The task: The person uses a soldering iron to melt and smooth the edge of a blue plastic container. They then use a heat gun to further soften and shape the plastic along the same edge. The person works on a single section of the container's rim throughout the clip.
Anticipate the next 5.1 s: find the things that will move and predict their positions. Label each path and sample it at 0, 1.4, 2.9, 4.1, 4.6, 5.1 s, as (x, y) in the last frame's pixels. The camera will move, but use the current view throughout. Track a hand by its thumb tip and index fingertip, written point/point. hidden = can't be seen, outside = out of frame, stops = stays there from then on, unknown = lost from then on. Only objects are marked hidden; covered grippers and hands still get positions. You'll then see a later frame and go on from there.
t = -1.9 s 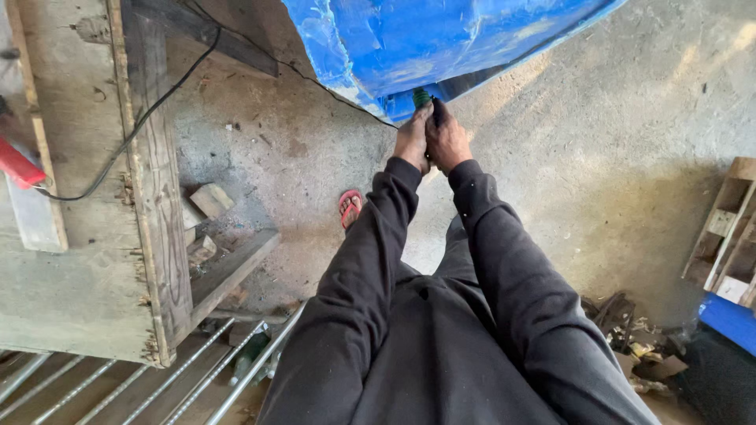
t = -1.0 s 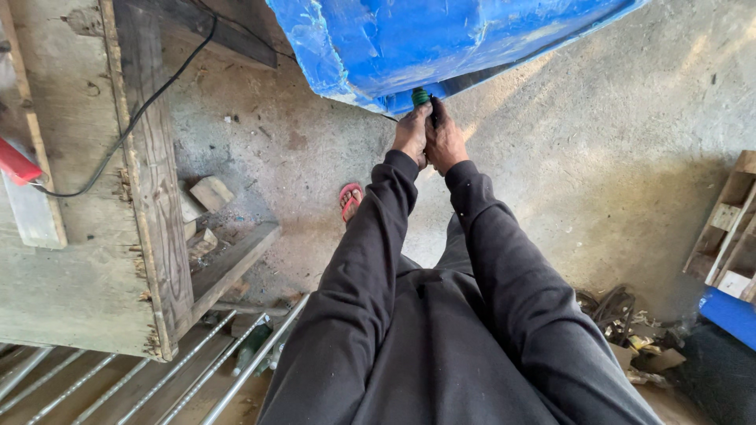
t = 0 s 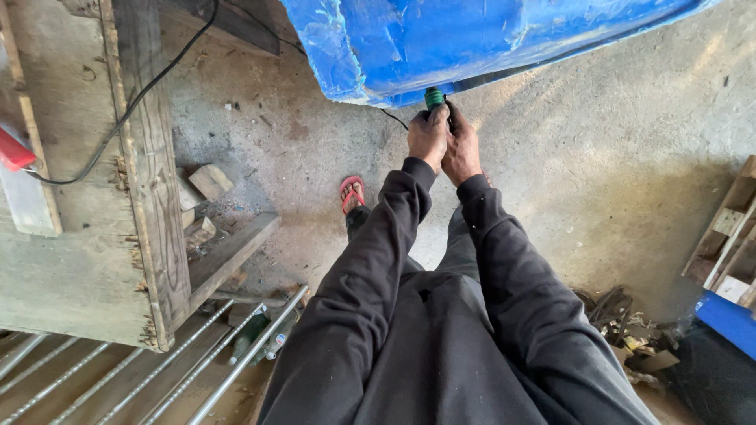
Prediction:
left hand: (445, 103)/(442, 112) (440, 100)/(445, 108) (445, 111)/(449, 122) (446, 104)/(453, 119) (446, 106)/(454, 119) (451, 119)/(450, 135)
right hand: (434, 114)/(441, 96) (427, 114)/(442, 87) (438, 121)/(440, 111) (435, 137)/(434, 99) (433, 137)/(432, 102) (446, 128)/(446, 114)

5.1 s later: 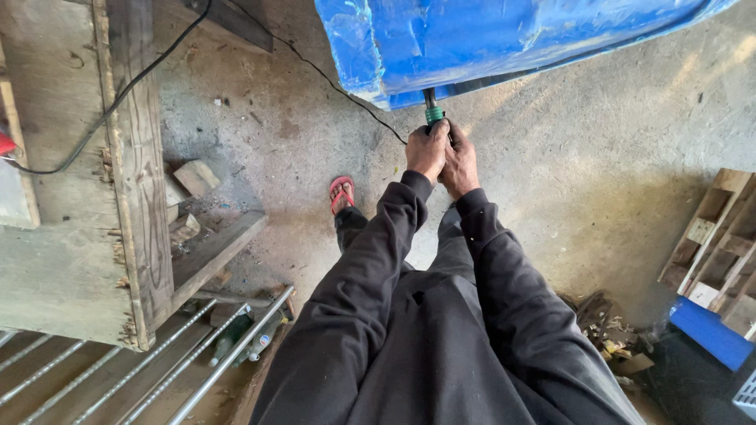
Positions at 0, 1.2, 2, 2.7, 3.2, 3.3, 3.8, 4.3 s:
large blue plastic container: (487, 39) (457, 31) (478, 51) (483, 53) (492, 52) (495, 50) (507, 13) (507, 13)
left hand: (444, 122)/(443, 138) (392, 85)/(388, 85) (399, 76)/(386, 72) (397, 77)/(388, 76) (398, 80)/(387, 73) (398, 78)/(389, 74) (412, 87)/(359, 90) (424, 118)/(444, 129)
right hand: (439, 130)/(439, 117) (430, 118)/(433, 116) (432, 111)/(435, 121) (444, 110)/(436, 117) (445, 118)/(436, 118) (444, 117)/(436, 121) (432, 119)/(433, 124) (435, 120)/(434, 115)

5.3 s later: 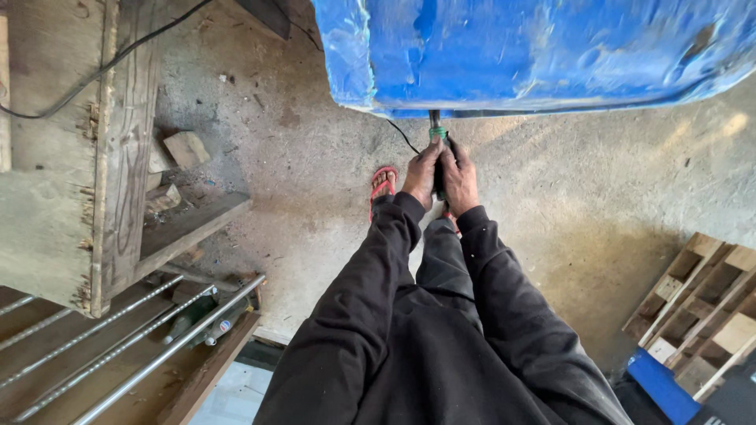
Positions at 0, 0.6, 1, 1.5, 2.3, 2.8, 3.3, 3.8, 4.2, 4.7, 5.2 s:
green corded soldering iron: (438, 143) (444, 147) (445, 148) (440, 145) (431, 146) (440, 151) (437, 151) (437, 149) (440, 154) (429, 149) (421, 149)
left hand: (434, 142)/(446, 151) (440, 144)/(452, 155) (441, 144)/(455, 152) (437, 139)/(454, 148) (429, 137)/(440, 142) (438, 144)/(449, 159) (436, 146)/(445, 160) (433, 146)/(444, 161) (437, 145)/(445, 164) (419, 145)/(436, 153) (416, 144)/(427, 152)
right hand: (444, 148)/(441, 136) (450, 155)/(451, 140) (450, 154)/(456, 141) (444, 152)/(450, 140) (435, 151)/(442, 141) (444, 160)/(441, 151) (443, 157)/(440, 148) (441, 160)/(443, 151) (443, 154)/(447, 144) (426, 157)/(432, 149) (415, 156)/(429, 149)

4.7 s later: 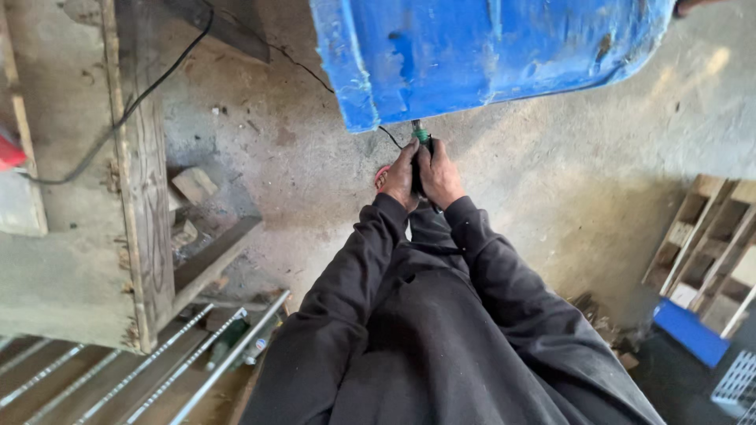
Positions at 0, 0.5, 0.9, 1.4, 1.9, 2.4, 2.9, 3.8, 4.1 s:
green corded soldering iron: (423, 144) (416, 144) (407, 148) (426, 149) (424, 149) (418, 149) (423, 150) (429, 161) (431, 165)
left hand: (414, 142)/(430, 146) (410, 141)/(422, 147) (401, 145)/(414, 150) (433, 153)/(434, 166) (432, 150)/(435, 161) (431, 147)/(432, 165) (438, 143)/(442, 160) (448, 144)/(450, 148) (444, 162)/(444, 164)
right hand: (422, 152)/(426, 143) (411, 152)/(423, 143) (397, 167)/(397, 147) (432, 158)/(424, 158) (433, 156)/(423, 156) (411, 169)/(415, 145) (419, 167)/(426, 145) (432, 168)/(434, 156) (435, 173)/(438, 164)

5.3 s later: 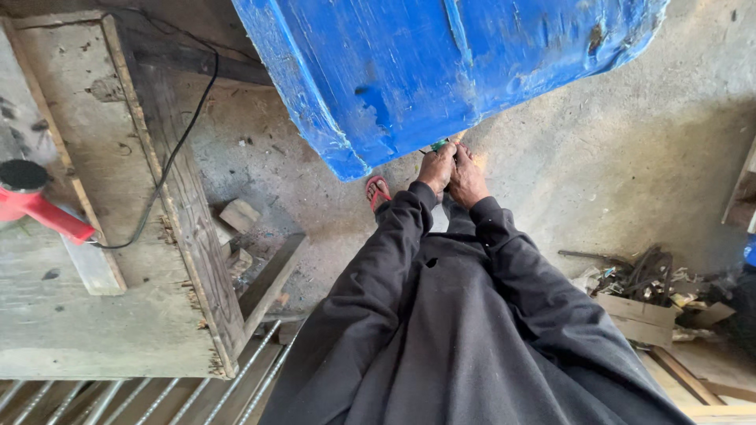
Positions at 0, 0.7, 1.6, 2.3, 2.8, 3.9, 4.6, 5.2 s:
green corded soldering iron: (439, 148) hidden (433, 146) (440, 150) (443, 148) (445, 145) (452, 144) (461, 152)
left hand: (454, 139)/(461, 154) (457, 138)/(460, 146) (443, 144)/(449, 154) (453, 148)/(458, 159) (456, 144)/(461, 157) (458, 141)/(464, 156) (468, 141)/(472, 157) (475, 152)/(462, 156)
right hand: (441, 159)/(443, 138) (440, 168)/(435, 145) (438, 159)/(439, 152) (445, 164)/(446, 158) (448, 159)/(450, 153) (446, 157)/(453, 146) (455, 154)/(452, 152) (468, 163)/(463, 167)

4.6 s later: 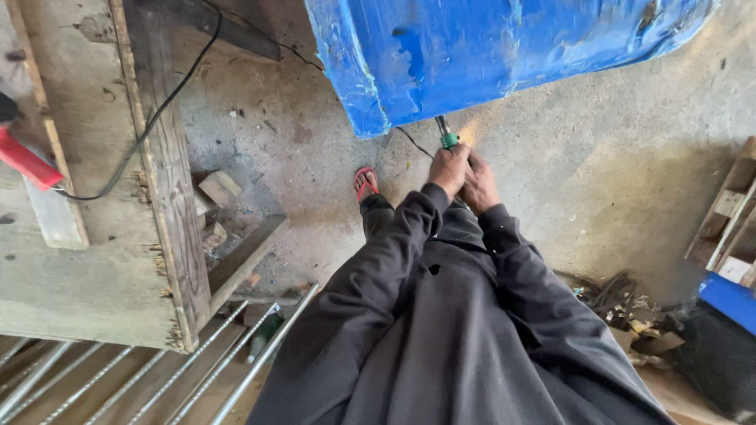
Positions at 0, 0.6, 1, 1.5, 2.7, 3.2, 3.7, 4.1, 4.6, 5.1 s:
green corded soldering iron: (450, 143) (457, 152) (455, 150) (449, 150) (468, 140) (476, 146) (469, 146) (462, 146) (448, 150) (446, 151)
left hand: (466, 142)/(467, 159) (471, 155)/(458, 156) (470, 149)/(466, 167) (461, 145)/(466, 154) (480, 129)/(481, 156) (495, 148)/(484, 153) (485, 142)/(479, 162) (474, 142)/(480, 156) (464, 145)/(465, 156) (463, 145)/(464, 163)
right hand: (452, 153)/(448, 151) (463, 164)/(457, 168) (458, 162)/(455, 160) (453, 167)/(459, 156) (475, 154)/(475, 153) (481, 161)/(478, 158) (474, 160)/(470, 154) (471, 179)/(464, 154) (451, 180)/(449, 160) (447, 179)/(450, 155)

